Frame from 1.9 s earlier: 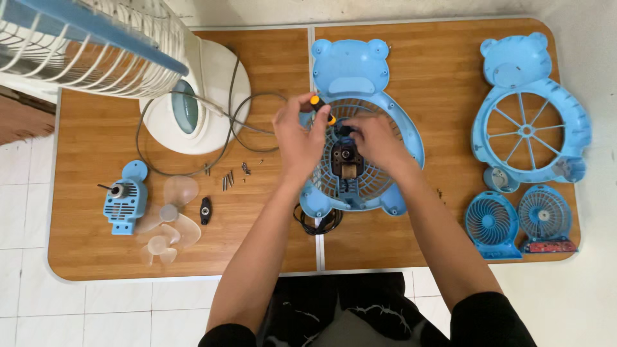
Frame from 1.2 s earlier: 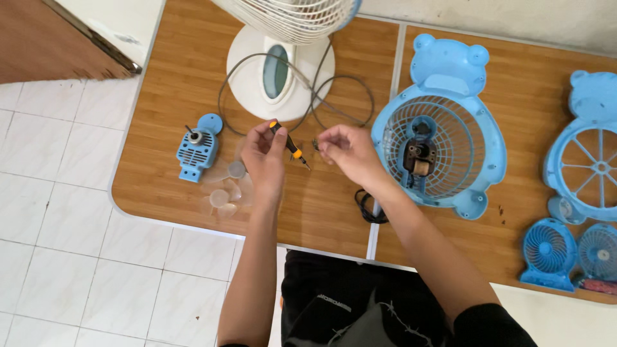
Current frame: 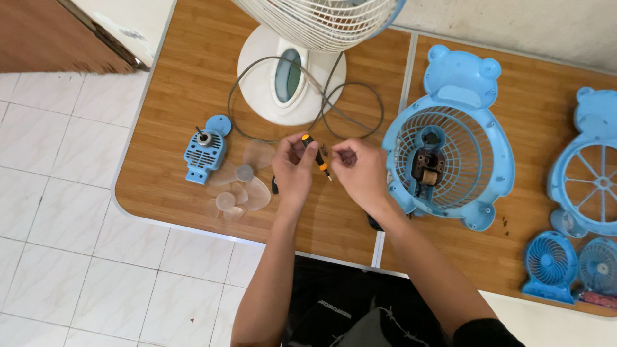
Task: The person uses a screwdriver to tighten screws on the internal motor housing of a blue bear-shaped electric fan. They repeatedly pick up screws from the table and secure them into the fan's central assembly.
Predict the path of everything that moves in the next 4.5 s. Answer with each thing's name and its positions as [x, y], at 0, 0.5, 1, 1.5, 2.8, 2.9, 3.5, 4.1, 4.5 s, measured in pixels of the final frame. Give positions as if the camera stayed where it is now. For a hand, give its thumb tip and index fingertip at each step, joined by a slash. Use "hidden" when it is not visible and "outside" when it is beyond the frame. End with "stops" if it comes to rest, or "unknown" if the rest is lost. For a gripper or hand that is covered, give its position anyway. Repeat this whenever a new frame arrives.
black and orange screwdriver: [316, 156] [411, 128] [465, 117] [455, 113] [453, 121] [452, 121] [449, 121] [452, 123] [452, 127]
small metal screw: [332, 154] [454, 133] [452, 141] hidden hidden hidden hidden hidden hidden
left hand: [314, 143]/[308, 136] [417, 119]/[411, 107] [473, 117]/[467, 101] [461, 118]/[455, 103] [457, 127]/[456, 111] [457, 127]/[455, 112] [455, 127]/[453, 113] [457, 129]/[455, 115] [461, 130]/[465, 116]
right hand: [335, 155]/[336, 148] [457, 132]/[458, 128] [453, 144]/[459, 135] [439, 143]/[443, 136] [437, 138]/[451, 132] [438, 138]/[451, 133] [440, 139]/[451, 133] [439, 139]/[450, 130] [459, 135]/[455, 127]

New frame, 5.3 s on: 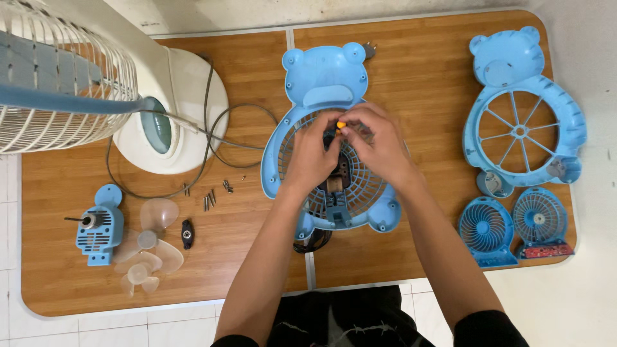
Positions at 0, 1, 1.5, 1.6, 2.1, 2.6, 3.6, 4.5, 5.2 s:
left hand: [342, 135]/[343, 116] [351, 135]/[338, 124] [347, 139]/[341, 121] [346, 139]/[336, 124] [340, 140]/[340, 122] [343, 139]/[335, 126] [343, 136]/[337, 123] [345, 137]/[339, 124] [348, 138]/[344, 117]

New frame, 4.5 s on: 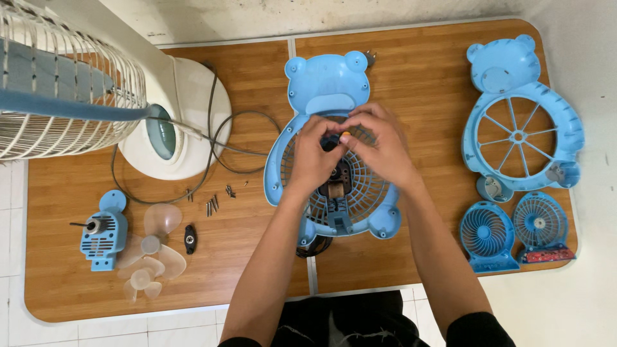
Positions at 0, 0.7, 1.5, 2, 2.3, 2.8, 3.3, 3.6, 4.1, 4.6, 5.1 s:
black and orange screwdriver: [345, 135] [343, 132] [343, 136] [343, 136] [345, 136] [346, 137] [347, 136] [347, 136] [345, 138] [345, 140] [331, 132]
left hand: [345, 143]/[339, 130] [348, 144]/[344, 123] [350, 144]/[340, 131] [350, 144]/[344, 131] [349, 145]/[347, 130] [350, 144]/[346, 130] [349, 145]/[347, 131] [350, 144]/[347, 130] [349, 147]/[345, 131] [347, 149]/[345, 132] [335, 131]/[338, 115]

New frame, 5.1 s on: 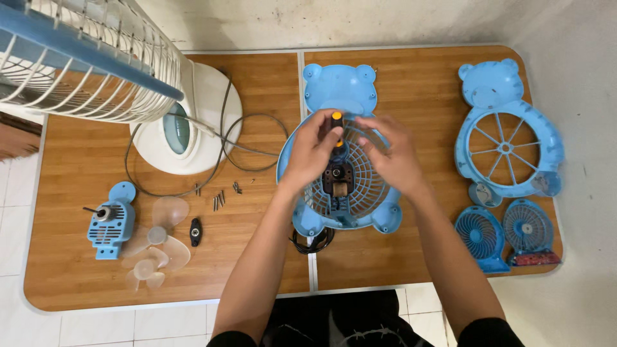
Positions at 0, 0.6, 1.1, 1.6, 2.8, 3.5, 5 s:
black and orange screwdriver: [337, 130] hidden hidden [308, 168] [153, 262] [175, 254] [134, 234]
metal motor rotor with shaft: [103, 213] [103, 213] [103, 213] [103, 213] [103, 213] [103, 213] [161, 207]
black bearing bracket: [196, 231] [196, 231] [196, 231] [196, 231] [191, 246] [198, 244] hidden
left hand: [341, 130]/[345, 115] [324, 192]/[322, 167] [324, 188]/[320, 166] [311, 178]/[303, 165] [161, 263]/[148, 250] [181, 254]/[169, 246] [156, 225]/[133, 214]
right hand: [360, 141]/[358, 120] [343, 201]/[342, 159] [343, 197]/[343, 159] [321, 186]/[315, 149] [178, 257]/[172, 243] [184, 239]/[184, 235] [157, 201]/[152, 198]

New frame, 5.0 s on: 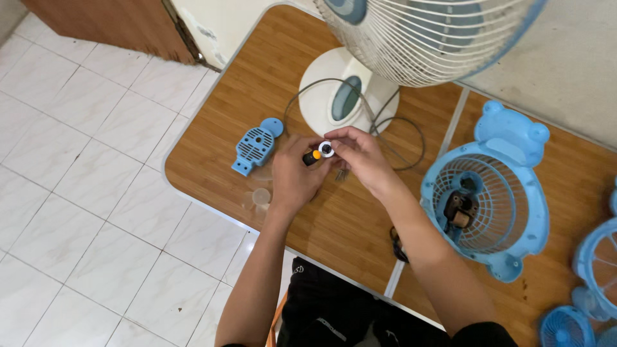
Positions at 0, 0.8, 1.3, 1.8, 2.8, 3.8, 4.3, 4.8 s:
black and orange screwdriver: [311, 157] [493, 197] [482, 200] [472, 184] [474, 192] [472, 201] stops
metal motor rotor with shaft: [327, 149] [512, 203] [498, 207] [479, 203] [476, 205] [464, 210] [457, 209] [457, 210]
left hand: [331, 160]/[322, 142] [503, 212]/[502, 193] [488, 211]/[488, 197] [465, 188]/[477, 181] [464, 195]/[472, 191] [464, 206]/[469, 199] [456, 204]/[458, 195] [463, 203]/[468, 198]
right hand: [334, 143]/[327, 139] [504, 210]/[509, 199] [487, 207]/[490, 201] [479, 208]/[481, 204] [479, 209]/[479, 205] [462, 212]/[464, 196] [454, 216]/[456, 212] [459, 213]/[455, 207]

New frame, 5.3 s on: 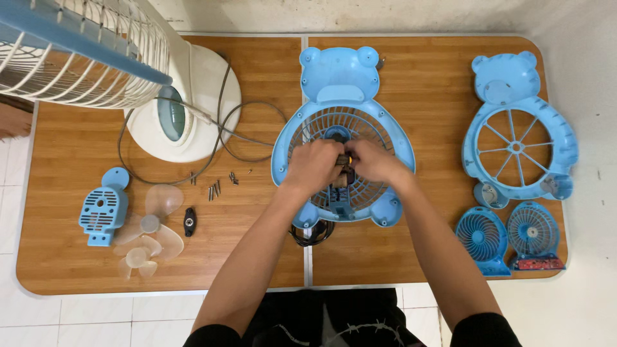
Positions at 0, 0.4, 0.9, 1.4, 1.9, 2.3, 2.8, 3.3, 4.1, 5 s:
black and orange screwdriver: [343, 160] [344, 160] [342, 158] [330, 150] [329, 154] [329, 154] [321, 154] [209, 190] [173, 223] [185, 219]
black bearing bracket: [190, 222] [190, 222] [190, 222] [190, 222] [190, 222] [190, 222] [190, 222] [190, 222] [197, 221] [212, 199]
left hand: [336, 163]/[338, 157] [338, 165]/[341, 159] [340, 165]/[336, 157] [319, 154]/[318, 148] [321, 159]/[317, 153] [323, 160]/[318, 154] [318, 159]/[316, 150] [217, 190]/[213, 177] [179, 228]/[172, 215] [197, 222]/[188, 203]
right hand: [351, 161]/[345, 155] [352, 160]/[346, 152] [347, 166]/[348, 155] [340, 161]/[349, 161] [340, 158]/[350, 159] [346, 160]/[347, 156] [330, 159]/[332, 148] [235, 194]/[231, 183] [206, 220]/[191, 214] [216, 198]/[207, 195]

